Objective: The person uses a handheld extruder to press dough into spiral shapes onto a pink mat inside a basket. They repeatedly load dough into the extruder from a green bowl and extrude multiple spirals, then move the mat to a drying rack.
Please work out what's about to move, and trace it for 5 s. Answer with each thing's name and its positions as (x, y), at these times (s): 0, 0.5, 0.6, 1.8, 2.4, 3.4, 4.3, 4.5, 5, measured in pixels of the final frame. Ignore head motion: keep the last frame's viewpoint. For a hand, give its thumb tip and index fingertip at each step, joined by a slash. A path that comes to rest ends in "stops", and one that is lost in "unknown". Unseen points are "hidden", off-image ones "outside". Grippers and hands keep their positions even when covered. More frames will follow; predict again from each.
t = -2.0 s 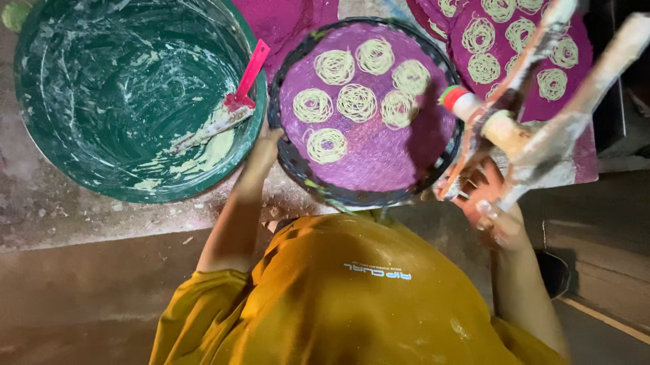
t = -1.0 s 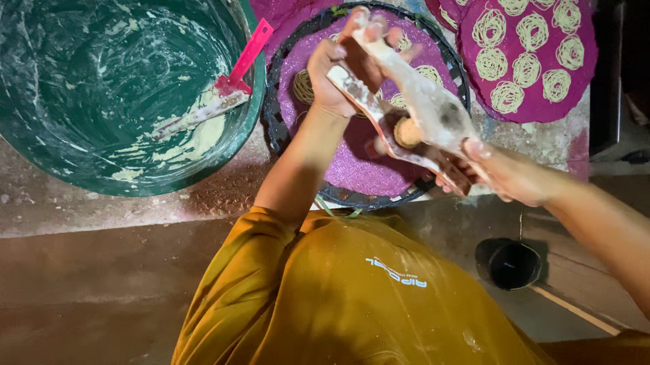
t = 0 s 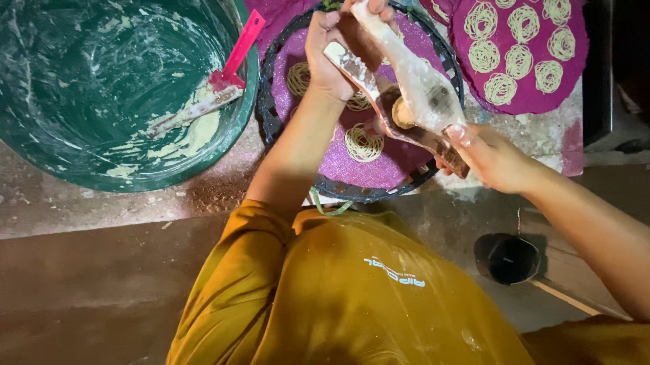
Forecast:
wooden dough extruder: (414, 103) (420, 88) (425, 90) (422, 125) (432, 110) (442, 103) (461, 84) (461, 81) (511, 110)
left hand: (333, 17)/(347, 15) (354, 110)/(360, 87) (348, 135)/(353, 97) (356, 44)/(371, 49) (387, 84)/(398, 101) (383, 9)/(396, 35) (406, 4)/(439, 33) (416, 46)/(424, 61) (293, 20)/outside
right hand: (456, 129)/(442, 157) (454, 116)/(440, 133) (464, 116)/(443, 135) (461, 148)/(454, 181) (471, 135)/(460, 156) (475, 128)/(466, 155) (493, 110)/(487, 134) (489, 110)/(482, 127) (516, 151)/(476, 143)

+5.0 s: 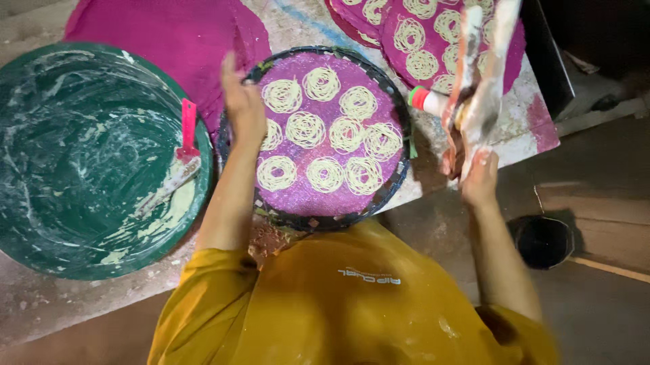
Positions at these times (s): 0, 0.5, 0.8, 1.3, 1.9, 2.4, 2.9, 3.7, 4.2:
wooden dough extruder: (472, 109) (479, 114) (479, 106) (500, 121) (474, 121) (323, 131) (314, 122) (311, 109) (333, 87)
round pink mat: (162, 35) (162, 35) (164, 45) (217, 22) (317, 120) (316, 113) stops
left hand: (247, 81)/(226, 45) (191, 101)/(192, 86) (220, 85)/(215, 78) (256, 53)/(259, 50) (357, 184)/(352, 158) (216, 95)/(244, 107) (210, 92)/(239, 100) (254, 107)/(295, 113) (294, 171)/(279, 140)
right hand: (487, 148)/(450, 147) (497, 146)/(465, 126) (494, 142)/(463, 121) (510, 160)/(475, 135) (494, 161)/(458, 142) (361, 132)/(379, 152) (348, 126)/(359, 129) (350, 116)/(366, 130) (372, 100)/(373, 121)

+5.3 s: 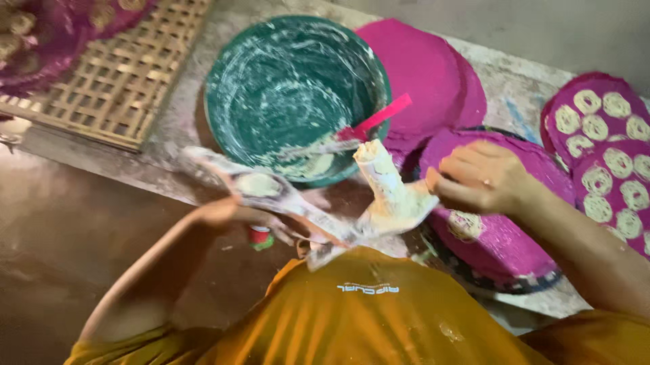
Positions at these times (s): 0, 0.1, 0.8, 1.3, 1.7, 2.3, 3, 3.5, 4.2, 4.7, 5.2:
wooden dough extruder: (330, 211) (331, 201) (321, 164) (323, 166) (313, 166) (290, 163) (280, 136) (269, 135) (273, 146) (279, 144) (286, 141)
dough-covered wooden spatula: (317, 148) (317, 148) (317, 148) (317, 148) (317, 148) (317, 148) (317, 148) (331, 148) (323, 170) (326, 170) (315, 170)
left hand: (271, 222)/(288, 215) (282, 226)/(303, 221) (303, 201)/(317, 187) (308, 200)/(323, 190) (300, 201)/(317, 187) (285, 197)/(289, 181) (291, 148)/(270, 126) (278, 138)/(255, 114) (274, 143)/(254, 121) (277, 141)/(257, 121) (290, 142)/(267, 121)
right hand: (429, 186)/(435, 181) (421, 161)/(421, 156) (387, 177)/(351, 180) (394, 170)/(356, 167) (378, 170)/(348, 162) (416, 153)/(418, 153) (365, 159)/(357, 148) (360, 150)/(360, 144) (367, 190)/(361, 182) (370, 189)/(370, 181) (337, 188)/(344, 190)

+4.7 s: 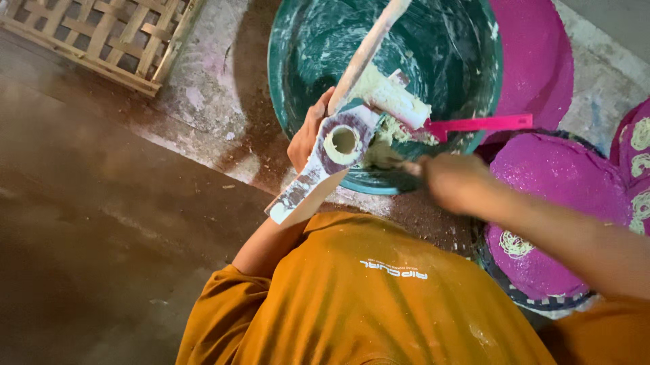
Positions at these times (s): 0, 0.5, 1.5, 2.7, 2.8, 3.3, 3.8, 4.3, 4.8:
wooden dough extruder: (350, 122) (354, 115) (365, 93) (379, 92) (376, 108) (344, 77) (319, 63) (351, 52) (337, 0)
dough-covered wooden spatula: (401, 164) (382, 156) (417, 128) (406, 113) (387, 138) (395, 115) (432, 96) (406, 81) (410, 124)
left hand: (348, 117)/(329, 86) (357, 116)/(336, 85) (361, 119)/(353, 91) (371, 122)/(372, 58) (387, 138)/(398, 87) (355, 100)/(343, 63) (347, 79)/(325, 33) (356, 78)/(356, 44) (352, 55)/(334, 4)
right hand: (432, 182)/(431, 171) (391, 171)/(396, 172) (462, 153)/(450, 140) (419, 131)/(422, 123) (405, 149)/(406, 134) (442, 141)/(437, 125) (468, 130)/(469, 103) (422, 118)/(417, 91) (437, 136)/(433, 121)

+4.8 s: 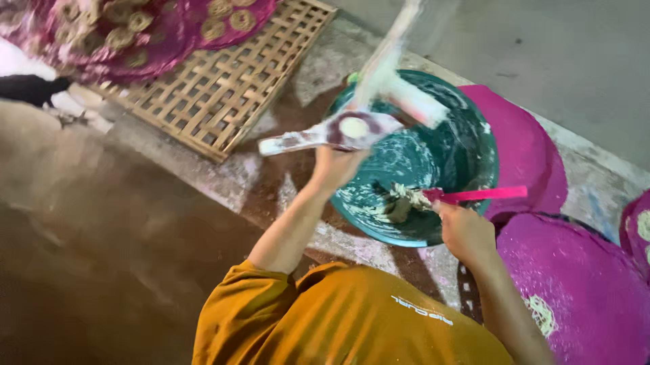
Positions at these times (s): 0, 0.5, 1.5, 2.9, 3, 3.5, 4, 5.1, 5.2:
wooden dough extruder: (361, 114) (469, 211) (479, 318) (612, 332) (588, 316) (579, 307) (572, 297) (576, 270) (576, 274)
left hand: (370, 148)/(358, 116) (425, 244)/(430, 243) (461, 333)/(492, 305) (546, 248)/(575, 239) (531, 236)/(558, 232) (520, 220)/(540, 225) (504, 206)/(532, 220) (518, 186)/(534, 198) (517, 192)/(532, 202)
right hand: (444, 215)/(439, 202) (489, 198)/(480, 155) outside/(471, 351) outside (634, 360)/outside (621, 351)/outside (624, 343)/(591, 355) (611, 299)/(588, 325) (618, 303)/(587, 333)

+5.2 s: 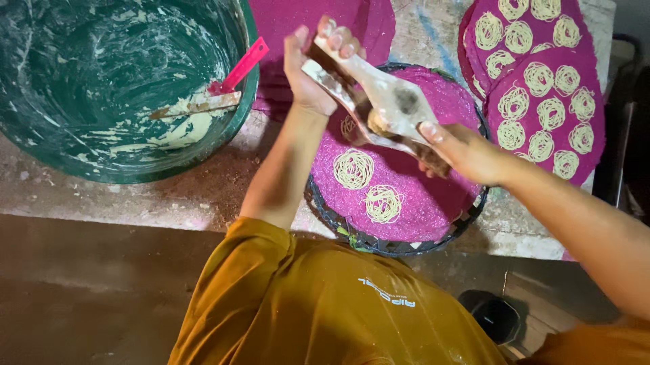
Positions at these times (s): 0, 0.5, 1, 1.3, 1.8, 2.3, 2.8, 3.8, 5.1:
wooden dough extruder: (390, 107) (404, 98) (418, 75) (494, 75) (205, 141) outside outside outside outside
left hand: (303, 29)/(323, 37) (314, 13)/(335, 22) (358, 48)/(361, 54) (339, 150)/(332, 91) outside outside outside outside outside
right hand: (430, 122)/(422, 162) (435, 113)/(434, 142) (446, 102)/(437, 117) (488, 113)/(457, 121) (212, 215)/(183, 159) outside outside outside outside

